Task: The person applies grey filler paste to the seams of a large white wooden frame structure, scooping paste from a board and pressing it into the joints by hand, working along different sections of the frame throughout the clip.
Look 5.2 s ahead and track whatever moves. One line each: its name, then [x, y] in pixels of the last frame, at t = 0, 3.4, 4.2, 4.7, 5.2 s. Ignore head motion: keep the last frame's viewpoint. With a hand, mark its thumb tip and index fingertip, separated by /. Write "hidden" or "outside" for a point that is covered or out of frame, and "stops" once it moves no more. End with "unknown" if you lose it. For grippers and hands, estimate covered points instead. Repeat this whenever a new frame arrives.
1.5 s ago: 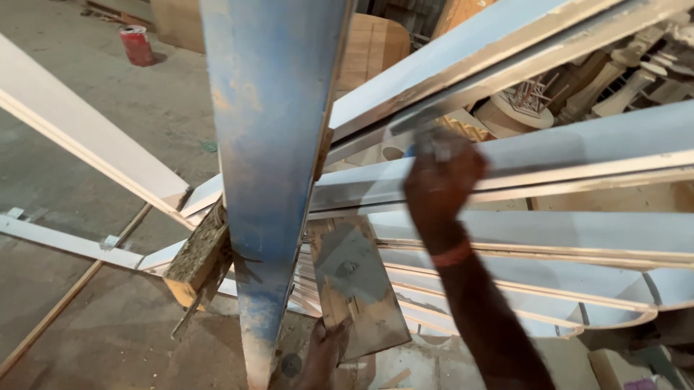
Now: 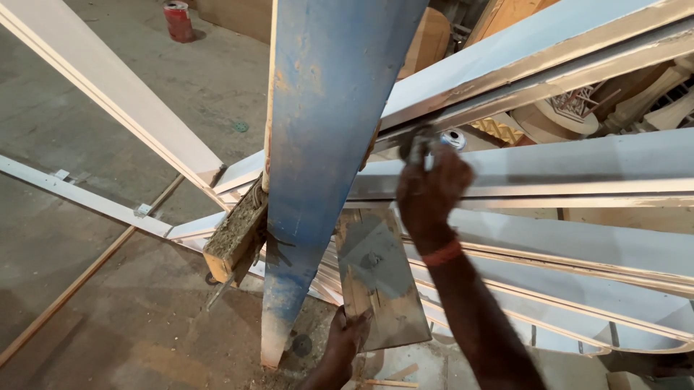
small putty scraper: [416, 139] [658, 194] outside outside outside
right hand: [410, 163]/[420, 145] [667, 213]/[683, 197] outside outside outside

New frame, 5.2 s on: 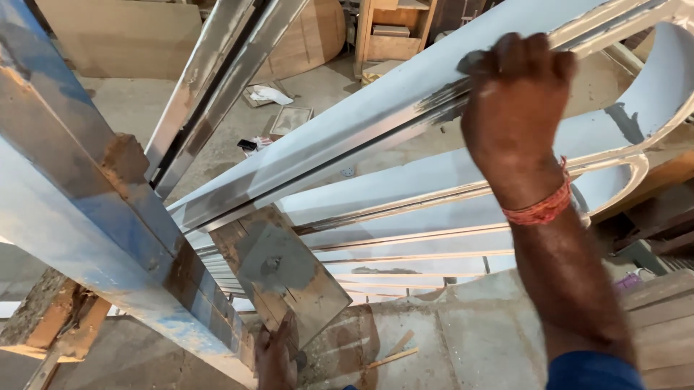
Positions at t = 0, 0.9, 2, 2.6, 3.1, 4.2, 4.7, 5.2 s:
wooden board with grey filler paste: [280, 273] [277, 271] [277, 273] [277, 272] [280, 274] [271, 271] [264, 270] [260, 270]
small putty scraper: [474, 63] [431, 115] [363, 141] [376, 138] [360, 143] [276, 266] [269, 274] [264, 271]
right hand: [484, 79]/[480, 66] [451, 135]/[436, 124] [376, 154]/[369, 135] [390, 156]/[379, 145] [376, 158]/[369, 140] [289, 265]/[280, 263] [284, 275]/[274, 274] [283, 270]/[278, 273]

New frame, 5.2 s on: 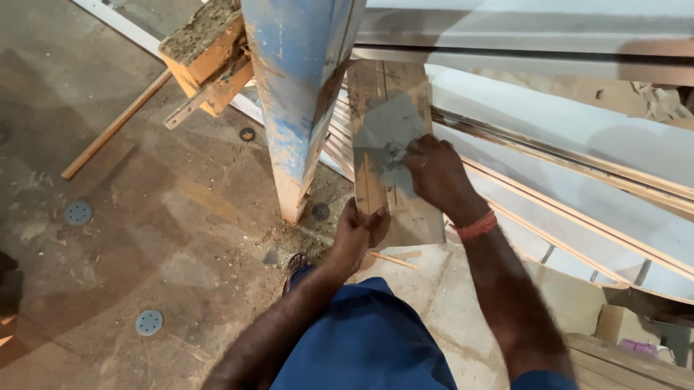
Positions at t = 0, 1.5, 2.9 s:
wooden board with grey filler paste: [395, 154] [527, 216] [521, 219]
small putty scraper: [398, 157] [583, 345] [520, 267]
left hand: [382, 211]/[374, 201] [495, 218]/[486, 212] outside
right hand: [418, 169]/[410, 169] [578, 346]/[581, 336] [539, 278]/[536, 260]

